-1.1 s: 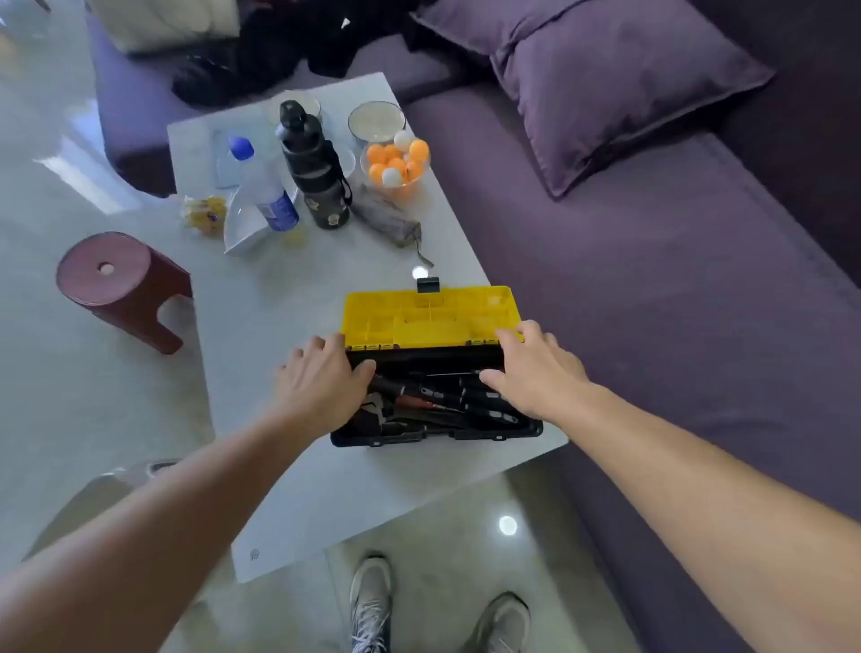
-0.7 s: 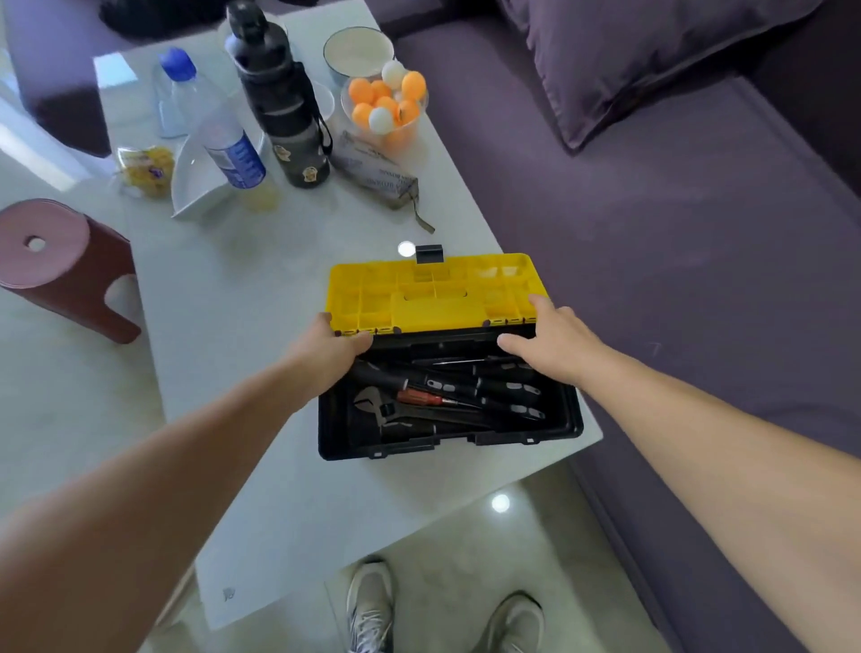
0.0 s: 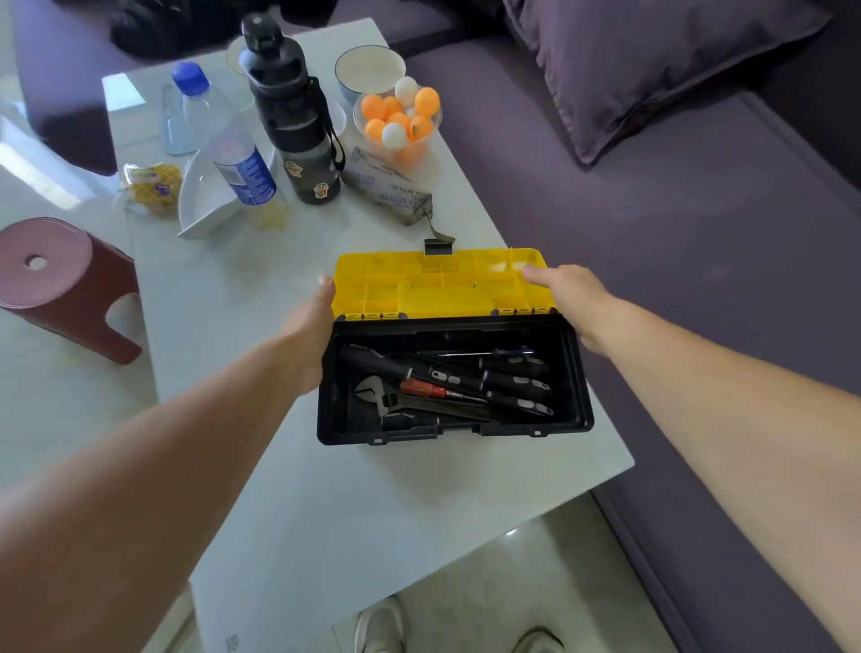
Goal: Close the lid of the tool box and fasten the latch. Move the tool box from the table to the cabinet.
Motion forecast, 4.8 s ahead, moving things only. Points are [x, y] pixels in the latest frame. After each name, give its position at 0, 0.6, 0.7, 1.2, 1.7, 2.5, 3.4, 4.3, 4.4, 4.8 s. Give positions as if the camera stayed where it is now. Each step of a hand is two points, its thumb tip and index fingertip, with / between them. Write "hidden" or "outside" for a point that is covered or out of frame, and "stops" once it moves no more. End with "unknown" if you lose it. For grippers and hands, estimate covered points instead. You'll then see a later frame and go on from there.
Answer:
yellow and black toolbox: [451, 353] [462, 344] [461, 351] [456, 385] [460, 384] [462, 393] hidden hidden hidden hidden
left hand: [331, 276]/[347, 313] [275, 204]/[337, 246] [333, 254]/[341, 285] [379, 394]/[323, 338] [428, 416]/[432, 301] [452, 401]/[457, 320] unknown
right hand: [522, 262]/[552, 266] [647, 203]/[563, 258] [602, 248]/[559, 283] [530, 388]/[571, 326] [499, 460]/[476, 464] [562, 477]/[573, 453] unknown

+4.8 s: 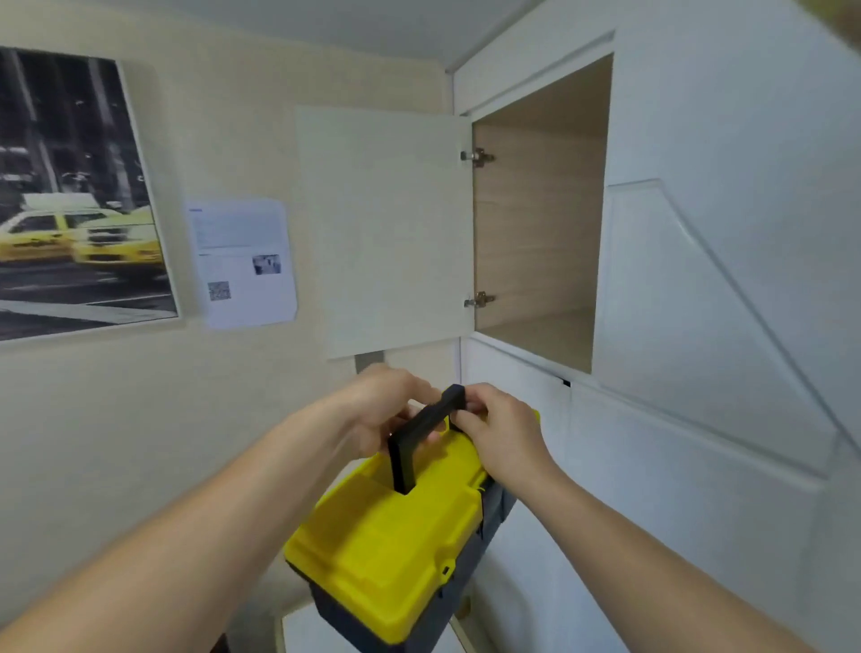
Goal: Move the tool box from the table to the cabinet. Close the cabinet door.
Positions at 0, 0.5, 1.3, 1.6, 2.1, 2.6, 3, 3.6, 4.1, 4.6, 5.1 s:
yellow and black toolbox: [406, 525] [544, 327] [532, 283] [547, 296] [543, 293] [549, 291] [570, 287] [523, 277] stops
white cabinet door: [390, 232] [390, 232] [390, 232] [390, 232] [390, 232] [390, 232] [390, 232] [390, 232] [390, 232] [377, 229] [435, 227]
left hand: [436, 401]/[435, 404] [513, 309]/[515, 303] [559, 271]/[562, 270] [576, 279]/[580, 280] [545, 294]/[553, 295] [535, 327]/[543, 303] [558, 320]/[568, 291] [474, 292]/[471, 272] [331, 249]/[316, 231] [328, 257]/[322, 236] [430, 262]/[417, 227]
right hand: [455, 409]/[451, 395] [543, 331]/[540, 314] [523, 301]/[547, 282] [537, 307]/[562, 290] [540, 322]/[547, 300] [555, 330]/[548, 299] [575, 321]/[573, 291] [508, 297]/[498, 274] [416, 267]/[401, 244] [395, 254]/[383, 231] [419, 217]/[404, 194]

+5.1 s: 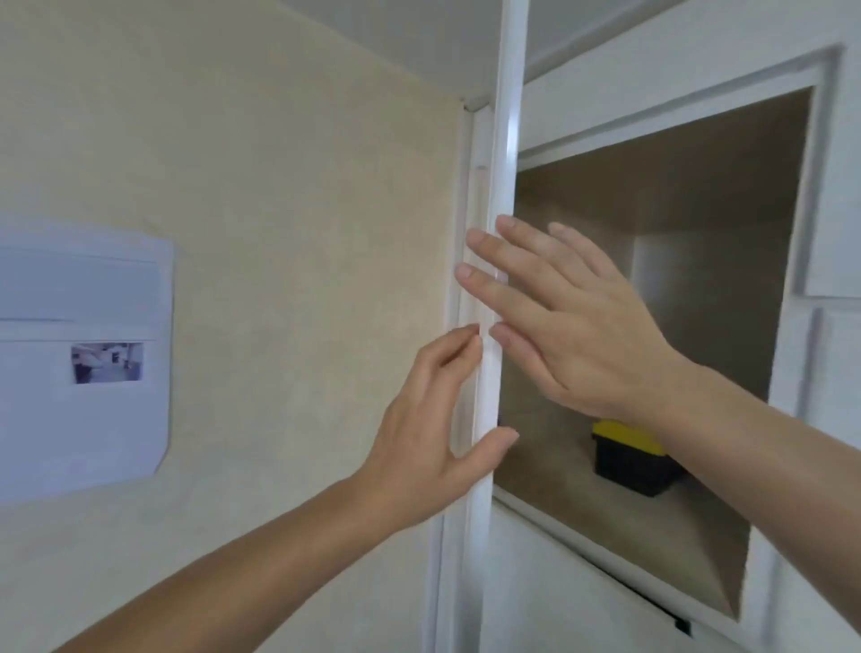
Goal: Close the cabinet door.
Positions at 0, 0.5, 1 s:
white cabinet door: [490, 330] [580, 354] [596, 340]
left hand: [510, 422]/[476, 335] [696, 474]/[721, 402] [738, 465]/[756, 394]
right hand: [497, 316]/[468, 260] [755, 342]/[725, 287] [790, 347]/[777, 301]

